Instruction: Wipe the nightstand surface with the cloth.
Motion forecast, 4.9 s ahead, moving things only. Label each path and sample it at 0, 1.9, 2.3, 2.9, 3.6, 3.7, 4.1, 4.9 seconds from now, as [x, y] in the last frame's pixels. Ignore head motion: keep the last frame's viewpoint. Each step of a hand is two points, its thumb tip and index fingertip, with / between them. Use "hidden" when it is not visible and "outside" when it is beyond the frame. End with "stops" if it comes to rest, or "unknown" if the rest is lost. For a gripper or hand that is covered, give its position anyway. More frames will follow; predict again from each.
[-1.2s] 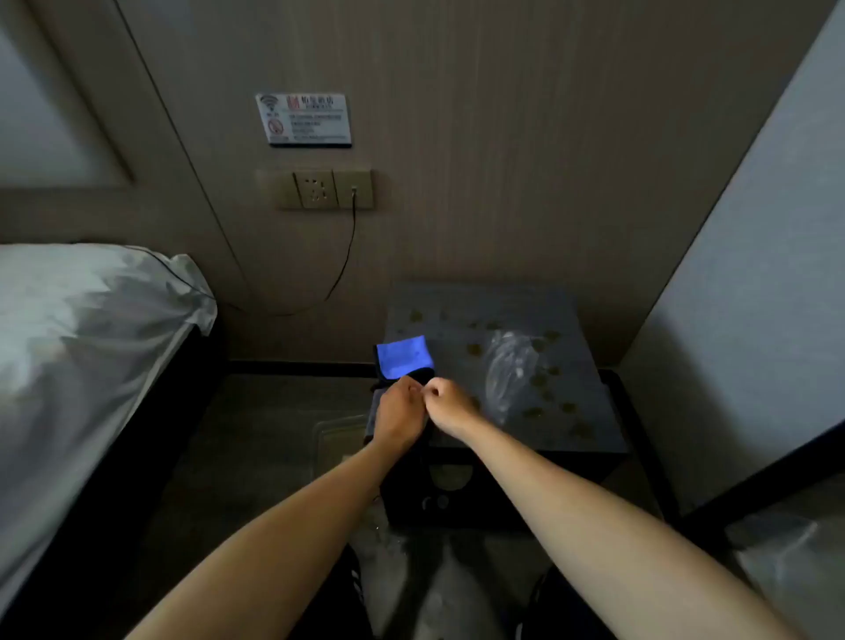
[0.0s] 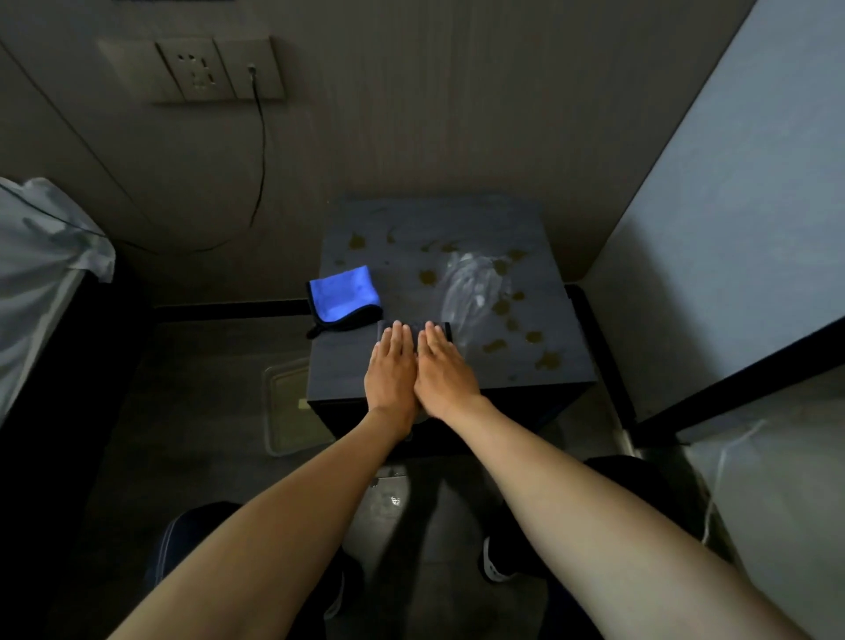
blue and grey cloth with black trim: [415, 335] [555, 321] [541, 287] [518, 234] [500, 196] [497, 193] [477, 191] [472, 228]
left hand: [414, 365]/[402, 324] [550, 351]/[542, 308] [537, 313]/[528, 274] [517, 261]/[507, 222] [499, 223]/[491, 186] [495, 222]/[487, 184] [478, 212]/[470, 183] [473, 252]/[467, 221]
right hand: [424, 359]/[427, 323] [575, 339]/[568, 311] [551, 300]/[552, 275] [525, 245]/[525, 227] [507, 203]/[507, 191] [504, 201]/[505, 189] [484, 196]/[481, 188] [479, 241]/[479, 224]

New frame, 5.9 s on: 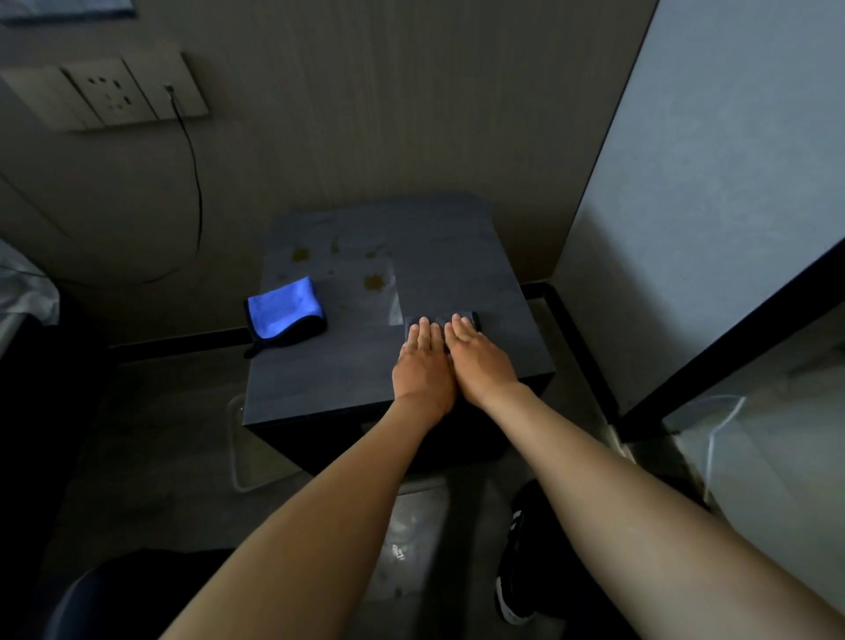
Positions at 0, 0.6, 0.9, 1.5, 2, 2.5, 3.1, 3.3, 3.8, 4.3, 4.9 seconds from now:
blue and grey cloth with black trim: [442, 326] [429, 357] [398, 354] [378, 303] [369, 251] [356, 217] [330, 206] [316, 210] [294, 234] [286, 255] [286, 238]
left hand: [445, 363]/[432, 319] [432, 392]/[418, 344] [403, 392]/[386, 341] [375, 328]/[363, 291] [366, 276]/[356, 242] [354, 237]/[345, 206] [329, 231]/[319, 200] [316, 234]/[306, 204] [296, 259]/[285, 230] [283, 276]/[279, 254] [288, 262]/[278, 235]
right hand: [452, 342]/[451, 314] [440, 382]/[438, 343] [407, 374]/[407, 343] [388, 320]/[389, 289] [378, 265]/[380, 239] [364, 228]/[366, 209] [341, 221]/[340, 197] [327, 221]/[327, 201] [304, 240]/[304, 226] [294, 261]/[295, 247] [294, 243]/[295, 236]

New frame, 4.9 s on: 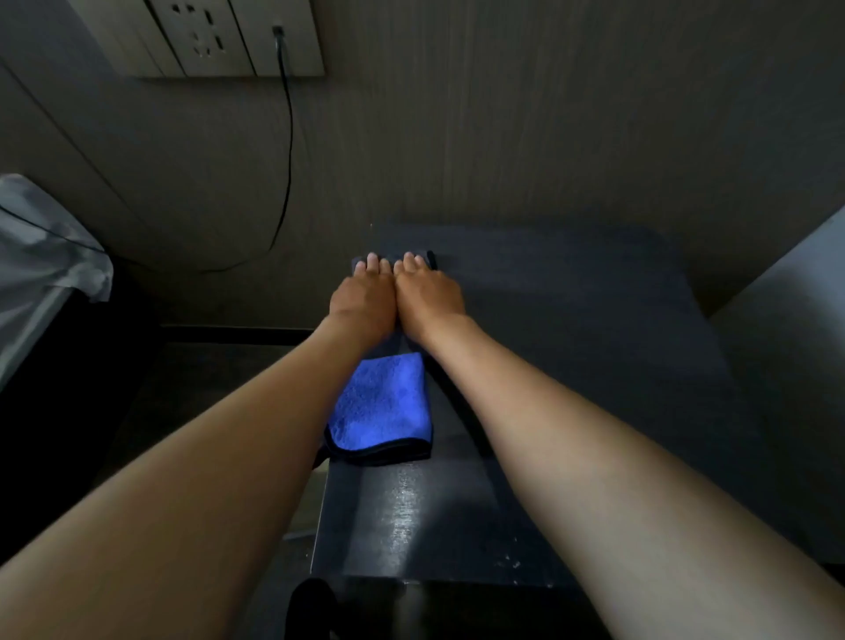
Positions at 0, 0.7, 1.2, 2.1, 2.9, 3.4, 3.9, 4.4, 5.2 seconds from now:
blue and grey cloth with black trim: [393, 263] [397, 218] [425, 246] [491, 336] [524, 489] [516, 540] [383, 562] [364, 551] [688, 560]
left hand: [390, 295]/[382, 254] [394, 244]/[386, 212] [421, 267]/[412, 242] [486, 373]/[486, 322] [525, 530]/[527, 462] [505, 604]/[514, 523] [373, 596]/[381, 530] [351, 597]/[355, 543] [694, 603]/[692, 544]
right hand: [405, 273]/[404, 259] [407, 230]/[404, 219] [434, 273]/[432, 236] [499, 378]/[503, 321] [530, 528]/[535, 462] outside/[522, 578] [407, 582]/[404, 519] [384, 584]/[380, 522] [691, 601]/[685, 541]

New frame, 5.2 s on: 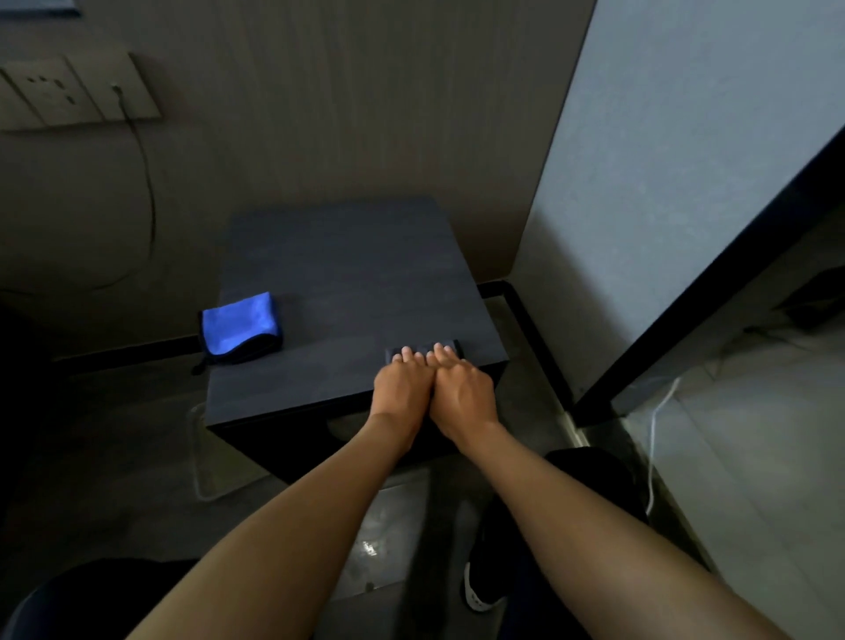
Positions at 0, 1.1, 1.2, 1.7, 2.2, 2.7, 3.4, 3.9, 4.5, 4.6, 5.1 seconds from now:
blue and grey cloth with black trim: [424, 352] [449, 290] [445, 277] [423, 226] [409, 193] [409, 195] [423, 235] [428, 259] [452, 326] [458, 332] [473, 359]
left hand: [421, 366]/[423, 343] [449, 319]/[447, 271] [442, 296]/[444, 257] [418, 243]/[420, 207] [404, 205]/[403, 188] [403, 208]/[402, 194] [420, 252]/[417, 218] [426, 286]/[424, 247] [450, 352]/[450, 310] [455, 361]/[457, 317] [473, 373]/[475, 349]
right hand: [430, 374]/[430, 349] [453, 303]/[457, 284] [448, 291]/[451, 273] [427, 238]/[430, 226] [414, 202]/[417, 201] [413, 204]/[415, 199] [427, 250]/[429, 234] [433, 277]/[435, 252] [458, 347]/[458, 316] [462, 354]/[463, 323] [485, 371]/[482, 355]

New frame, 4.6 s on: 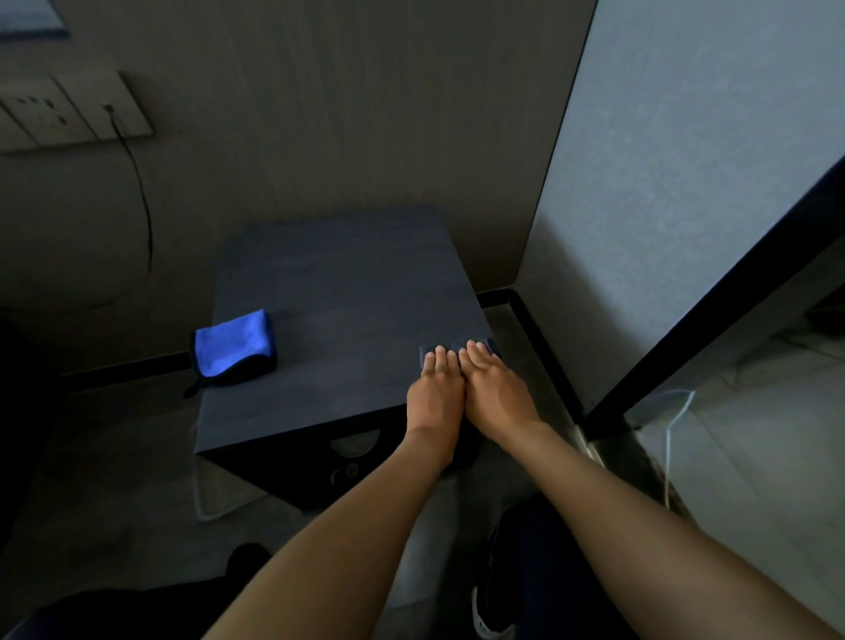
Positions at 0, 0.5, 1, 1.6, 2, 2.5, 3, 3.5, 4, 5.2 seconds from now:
blue and grey cloth with black trim: [458, 350] [473, 379] [474, 453] [471, 375] [470, 383] [462, 358] [437, 308] [432, 294] [452, 341] [439, 428]
left hand: [455, 381]/[457, 334] [473, 395]/[476, 369] [455, 455]/[463, 448] [460, 383]/[465, 371] [461, 391]/[460, 374] [448, 358]/[445, 353] [426, 307]/[427, 301] [428, 300]/[424, 275] [447, 361]/[446, 329] [419, 446]/[416, 424]
right hand: [463, 373]/[464, 340] [486, 392]/[483, 373] [485, 446]/[484, 446] [494, 391]/[476, 362] [484, 381]/[473, 367] [473, 353]/[468, 344] [446, 304]/[443, 300] [441, 297]/[439, 274] [469, 349]/[460, 325] [448, 415]/[447, 426]

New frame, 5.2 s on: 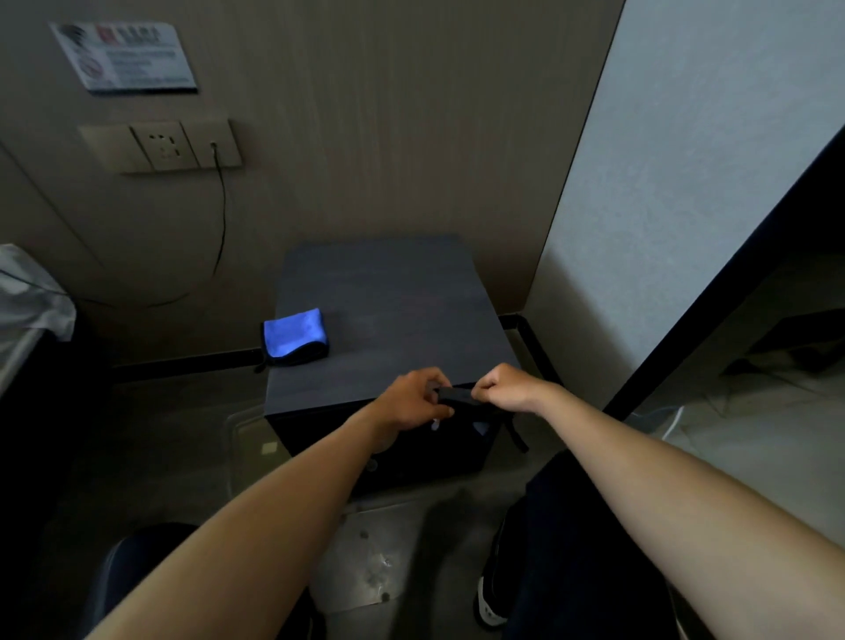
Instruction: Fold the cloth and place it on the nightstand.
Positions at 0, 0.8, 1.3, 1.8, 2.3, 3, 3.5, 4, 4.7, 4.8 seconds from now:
blue and grey cloth with black trim: [465, 402] [395, 385] [412, 393] [407, 391] [404, 383] [406, 360] [388, 361] [390, 374] [410, 354] [408, 349]
left hand: [449, 415]/[447, 398] [392, 348]/[385, 368] [364, 357]/[360, 368] [347, 412]/[353, 384] [354, 370]/[338, 372] [346, 349]/[342, 345] [408, 324]/[405, 320] [373, 328]/[361, 318] [382, 345]/[377, 320] [381, 347]/[376, 323]
right hand: [472, 393]/[470, 403] [402, 383]/[406, 377] [422, 338]/[420, 356] [454, 358]/[446, 350] [450, 349]/[449, 313] [475, 335]/[473, 335] [423, 387]/[408, 348] [398, 363]/[395, 365] [415, 326]/[413, 318] [417, 335]/[424, 305]

